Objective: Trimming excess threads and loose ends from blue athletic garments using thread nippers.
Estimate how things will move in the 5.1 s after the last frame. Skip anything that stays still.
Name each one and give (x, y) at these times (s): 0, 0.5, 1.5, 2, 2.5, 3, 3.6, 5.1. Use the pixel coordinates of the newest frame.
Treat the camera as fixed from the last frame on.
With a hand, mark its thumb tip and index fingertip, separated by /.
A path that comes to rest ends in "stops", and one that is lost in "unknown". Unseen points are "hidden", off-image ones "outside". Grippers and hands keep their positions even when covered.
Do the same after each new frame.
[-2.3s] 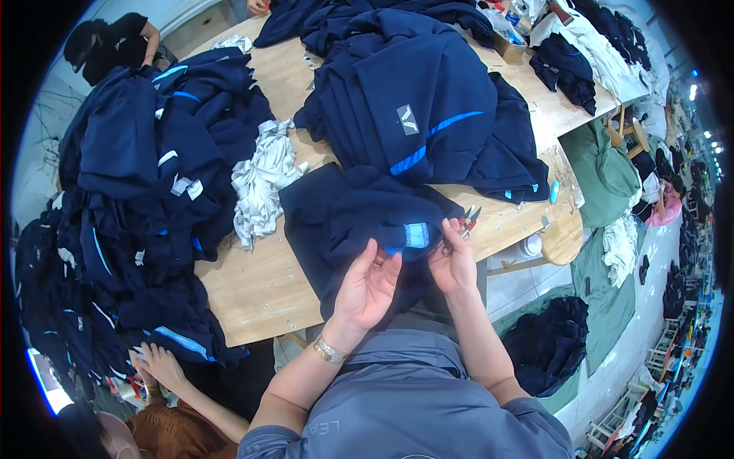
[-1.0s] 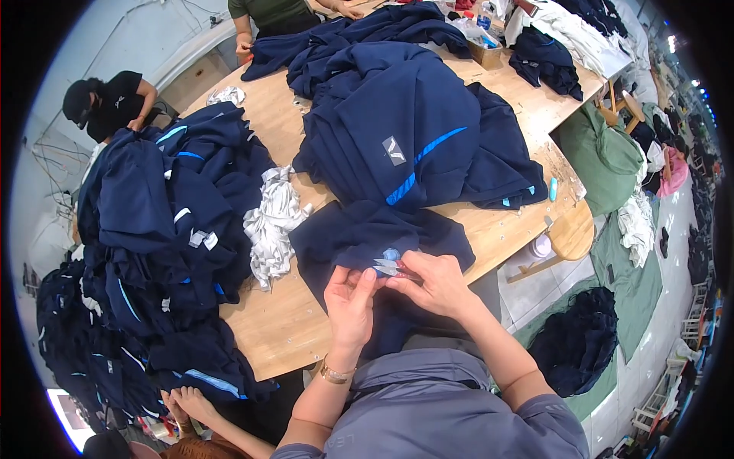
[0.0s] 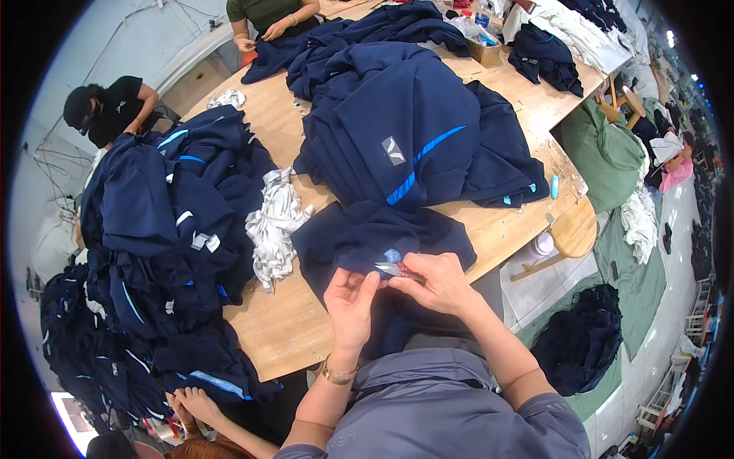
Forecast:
navy garment with blue trim: (381, 252) (381, 253) (377, 264) (380, 254) (375, 254) (375, 254) (377, 254) (386, 268)
red thread nippers: (395, 270) (395, 269) (424, 234) (454, 226) (413, 268) (411, 268) (422, 260) (437, 239)
left hand: (375, 273)/(369, 262) (364, 271)/(360, 258) (348, 266)/(367, 268) (352, 254)/(364, 255) (348, 261)/(374, 259) (352, 264)/(376, 262) (352, 265)/(375, 262) (358, 242)/(362, 247)
right hand: (392, 283)/(416, 278) (393, 284)/(416, 277) (406, 251)/(422, 245) (439, 241)/(446, 244) (406, 279)/(429, 274) (403, 282)/(428, 276) (405, 278)/(428, 269) (419, 252)/(438, 244)

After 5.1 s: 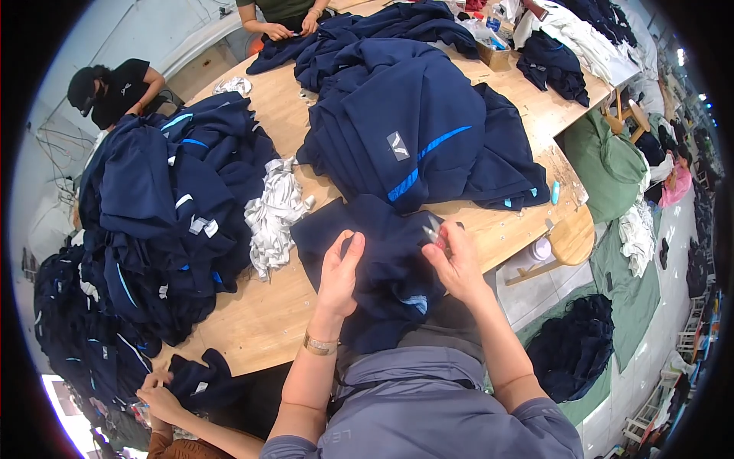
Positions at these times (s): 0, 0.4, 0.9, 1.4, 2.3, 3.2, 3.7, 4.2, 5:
red thread nippers: (437, 235) (411, 261) (419, 257) (411, 261) (424, 250) (435, 229) (421, 243) (405, 256) (412, 250)
left hand: (358, 234)/(361, 240) (358, 235)/(364, 242) (351, 234)/(370, 238) (351, 234)/(369, 239) (347, 235)/(370, 241) (361, 250)/(376, 248) (358, 241)/(364, 238) stops
right hand: (419, 248)/(438, 241) (405, 276)/(430, 263) (412, 271)/(435, 260) (408, 276)/(428, 262) (414, 265)/(437, 257) (413, 244)/(416, 247) (403, 257)/(424, 244) (403, 267)/(427, 255) (405, 266)/(431, 251)

